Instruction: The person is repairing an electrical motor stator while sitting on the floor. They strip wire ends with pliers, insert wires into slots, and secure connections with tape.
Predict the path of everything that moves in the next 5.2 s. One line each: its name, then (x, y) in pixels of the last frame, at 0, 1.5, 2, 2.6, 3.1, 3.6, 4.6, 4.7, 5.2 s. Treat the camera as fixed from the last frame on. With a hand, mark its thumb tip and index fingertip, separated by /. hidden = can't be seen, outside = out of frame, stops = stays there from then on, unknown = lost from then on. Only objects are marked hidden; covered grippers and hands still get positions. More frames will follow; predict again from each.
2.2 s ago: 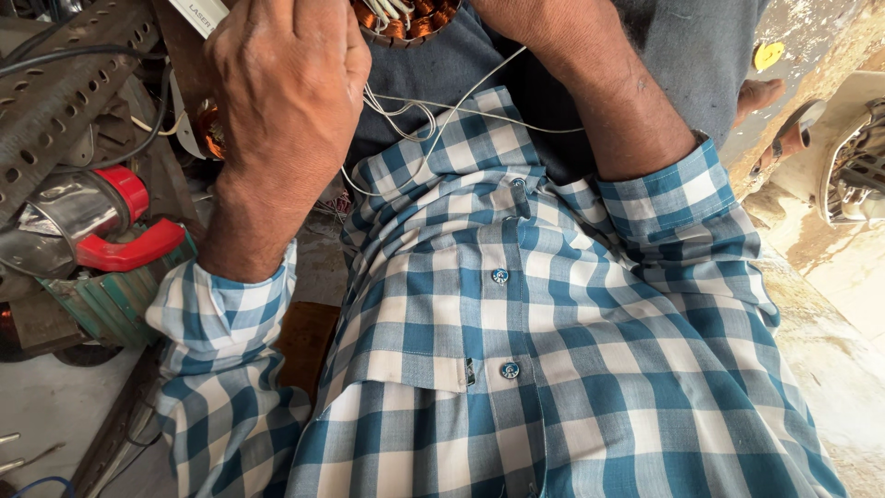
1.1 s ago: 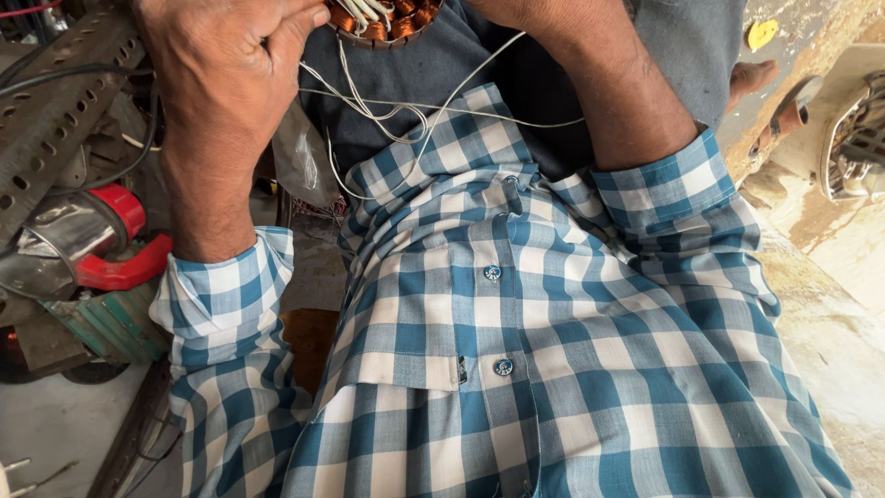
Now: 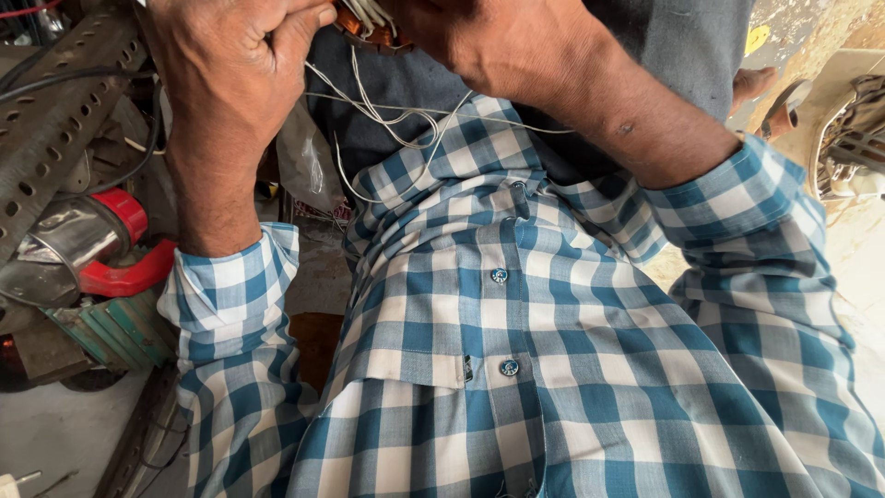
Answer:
copper-wound motor stator: (368, 19) (394, 6) (418, 24) (491, 56) (489, 65) stops
blue-handled screwdriver: hidden hidden hidden hidden (494, 221) (520, 187) (509, 190) (451, 140) (436, 56)
left hand: (314, 16)/(311, 15) (341, 41)/outside (399, 86)/(363, 19) (447, 129)/(427, 63) (482, 212)/(489, 181) (431, 99)/(431, 89) (484, 188)/(478, 167) (431, 134)/(429, 121) (413, 74)/(420, 61)

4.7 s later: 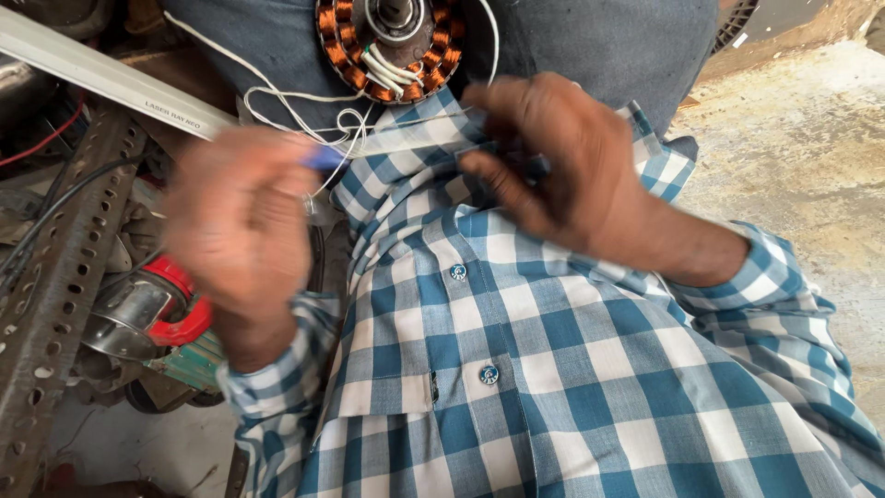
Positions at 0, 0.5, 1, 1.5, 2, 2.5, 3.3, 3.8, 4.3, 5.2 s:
blue-handled screwdriver: (346, 154) (306, 67) (303, 53) (292, 61) (281, 75) (131, 212) (356, 133) (277, 130) (316, 136) (324, 137)
left hand: (320, 157)/(312, 144) (294, 93)/(283, 83) (284, 71)/(268, 65) (279, 62)/(261, 56) (274, 81)/(251, 74) (112, 141)/(146, 156) (379, 102)/(358, 109) (327, 99)/(294, 77) (345, 172)/(309, 133) (367, 141)/(343, 116)
right hand: (462, 176)/(468, 116) (445, 169)/(445, 55) (436, 154)/(424, 46) (453, 144)/(434, 42) (443, 127)/(437, 48) (449, 130)/(447, 64) (446, 130)/(446, 62) (443, 135)/(440, 51) (431, 140)/(423, 47) (426, 143)/(418, 51)

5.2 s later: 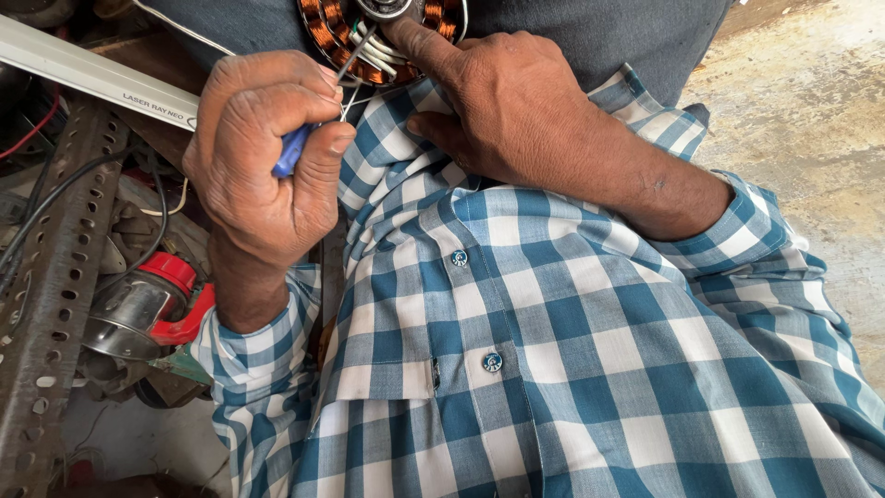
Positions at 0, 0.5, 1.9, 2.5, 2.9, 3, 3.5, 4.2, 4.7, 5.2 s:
copper-wound motor stator: (379, 28) (380, 27) (357, 8) (357, 8) (357, 8) (357, 8) (357, 8) (357, 8) (357, 8) outside
blue-handled screwdriver: (307, 125) (268, 76) hidden hidden hidden hidden hidden (191, 54) stops
white tying string: hidden hidden outside (452, 35) (420, 32) (402, 37) (426, 11) (405, 46) (381, 40) (595, 22)
left hand: (354, 126)/(326, 99) (201, 92)/(210, 66) unknown
right hand: (419, 122)/(404, 21) (435, 131)/(411, 30) outside (458, 68)/(438, 21) (471, 40)/(455, 20) (477, 37)/(460, 17) outside (411, 56)/(409, 18) (401, 38)/(399, 21) (413, 36)/(397, 5)

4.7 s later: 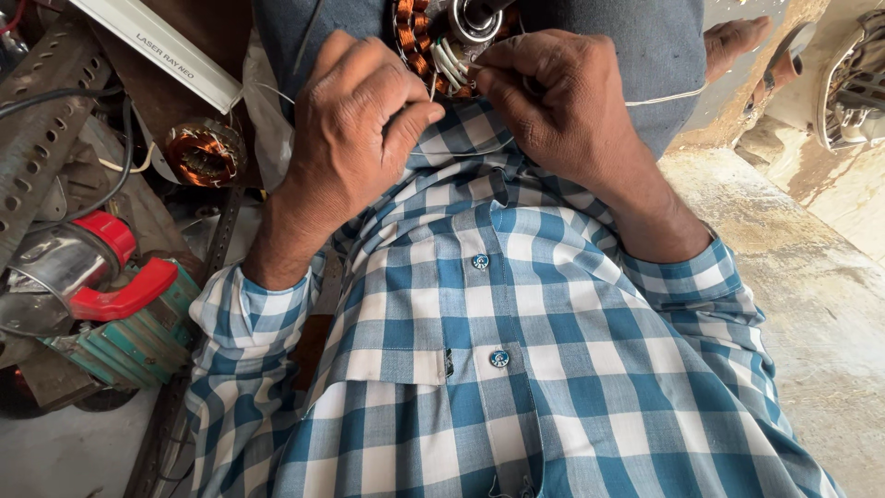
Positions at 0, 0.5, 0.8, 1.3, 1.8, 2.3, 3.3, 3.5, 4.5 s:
white tying string: (473, 66) (629, 101) stops
left hand: (444, 104)/(417, 99) (430, 109)/(413, 104) (434, 115)/(418, 103) (440, 113)/(423, 104) (444, 96)/(431, 91) (442, 85)/(431, 87) (413, 89)/(400, 84) (418, 80)/(410, 78) (424, 67)/(422, 65)
right hand: (482, 72)/(483, 58) (481, 75)/(476, 49) (472, 80)/(467, 56) (472, 84)/(461, 54) (456, 86)/(457, 63) (457, 86)/(460, 58) (471, 85)/(479, 56) (487, 76)/(489, 51) (472, 60)/(469, 64)

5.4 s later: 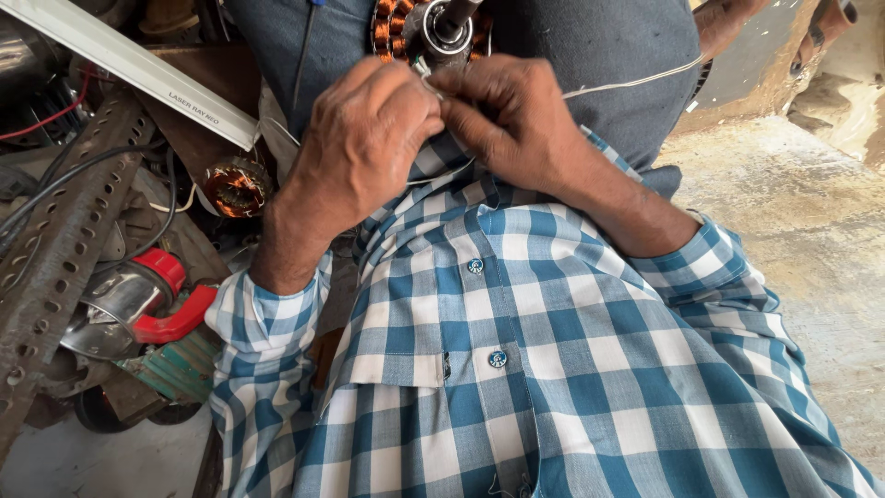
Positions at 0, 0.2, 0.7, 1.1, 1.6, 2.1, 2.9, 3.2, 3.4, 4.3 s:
left hand: (443, 113)/(418, 114) (448, 68)/(429, 79) (420, 86)/(418, 54) (414, 90)/(405, 88) (418, 85)/(409, 82) (412, 67)/(421, 34) (421, 60)/(412, 31) (416, 89)/(415, 59) (426, 71)/(417, 65) (380, 68)/(386, 61)
right hand: (445, 104)/(434, 88) (430, 107)/(434, 103) (440, 81)/(440, 82) (441, 83)/(439, 82) (441, 84)/(434, 74) (432, 87)/(434, 86) (437, 73)/(435, 69) (438, 74)/(434, 75) (436, 76)/(436, 80) (436, 129)/(433, 110)

